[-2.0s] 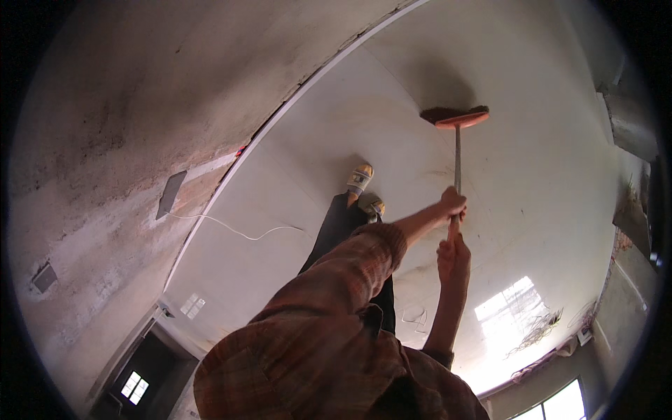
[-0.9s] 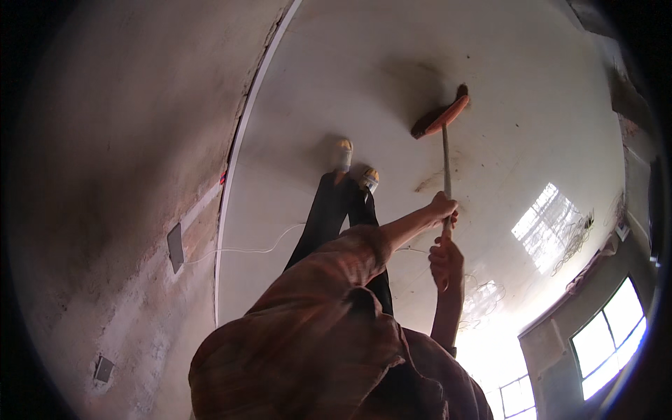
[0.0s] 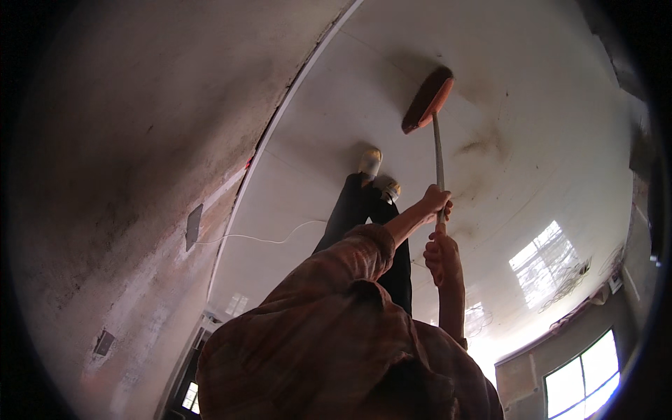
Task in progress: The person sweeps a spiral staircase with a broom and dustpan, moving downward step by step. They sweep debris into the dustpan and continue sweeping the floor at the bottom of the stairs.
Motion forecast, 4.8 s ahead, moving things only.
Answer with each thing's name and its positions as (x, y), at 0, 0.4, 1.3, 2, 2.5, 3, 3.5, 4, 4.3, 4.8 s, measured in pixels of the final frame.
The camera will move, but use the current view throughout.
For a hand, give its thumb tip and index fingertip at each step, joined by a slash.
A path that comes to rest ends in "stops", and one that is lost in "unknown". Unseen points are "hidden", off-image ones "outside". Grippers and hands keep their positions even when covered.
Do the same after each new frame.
broom with orange head: (439, 157) (365, 132) (542, 160) (447, 12) (528, 40) (507, 21) (560, 119) (513, 4) outside outside
left hand: (449, 195)/(446, 197) (404, 167)/(402, 169) (539, 207)/(531, 206) (482, 51)/(482, 55) (537, 83)/(529, 83) (519, 73)/(512, 72) (549, 156)/(546, 156) (530, 59)/(531, 61) (509, 16)/(506, 17) outside
right hand: (441, 233)/(433, 238) (423, 205)/(415, 213) (542, 230)/(534, 233) (526, 57)/(527, 71) (557, 86)/(551, 85) (546, 85)/(539, 84) (567, 160)/(562, 160) (568, 75)/(564, 84) (547, 14)/(547, 25) outside

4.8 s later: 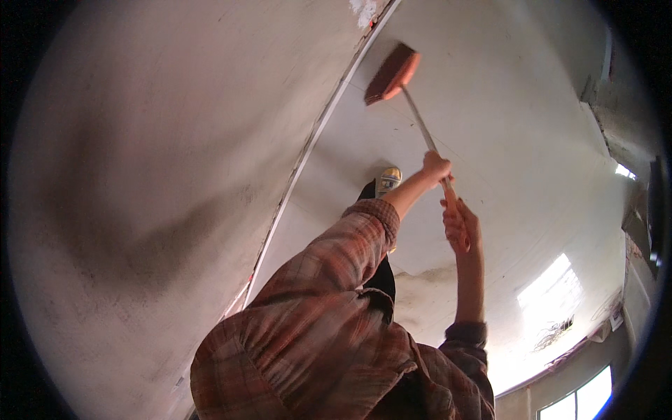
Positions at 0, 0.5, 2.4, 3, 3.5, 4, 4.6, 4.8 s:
broom with orange head: (422, 126) (471, 223) (435, 98) (521, 107) (510, 106) (575, 159) outside outside
left hand: (447, 165)/(441, 163) (462, 273)/(457, 268) (461, 126)/(459, 125) (525, 152)/(519, 151) (511, 151)/(509, 152) (567, 207)/(560, 202) (517, 30)/(515, 30) (527, 15)/(524, 13)
right hand: (460, 199)/(445, 203) (444, 305)/(433, 308) (489, 141)/(488, 147) (536, 168)/(527, 169) (536, 176)/(531, 176) (580, 230)/(573, 238) (552, 33)/(556, 40) (555, 12)/(557, 18)

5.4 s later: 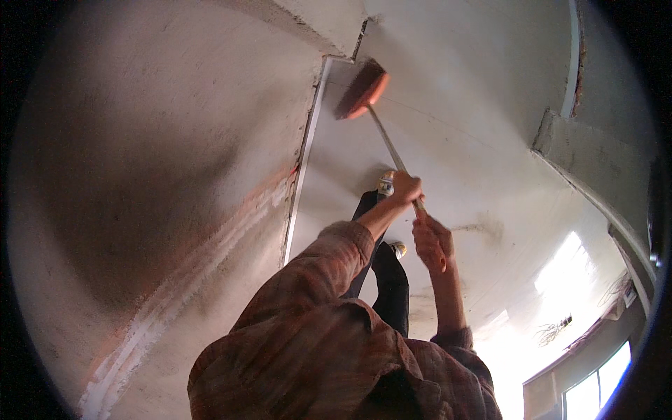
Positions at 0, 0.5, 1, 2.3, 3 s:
broom with orange head: (390, 145) (450, 117) (428, 125) (459, 255) (543, 158)
left hand: (417, 184)/(416, 187) (455, 168)/(442, 164) (433, 175)/(428, 171) (445, 283)/(441, 282) (525, 181)/(517, 173)
right hand: (427, 217)/(419, 223) (452, 211)/(439, 217) (437, 198)/(429, 205) (444, 309)/(437, 312) (530, 217)/(522, 218)

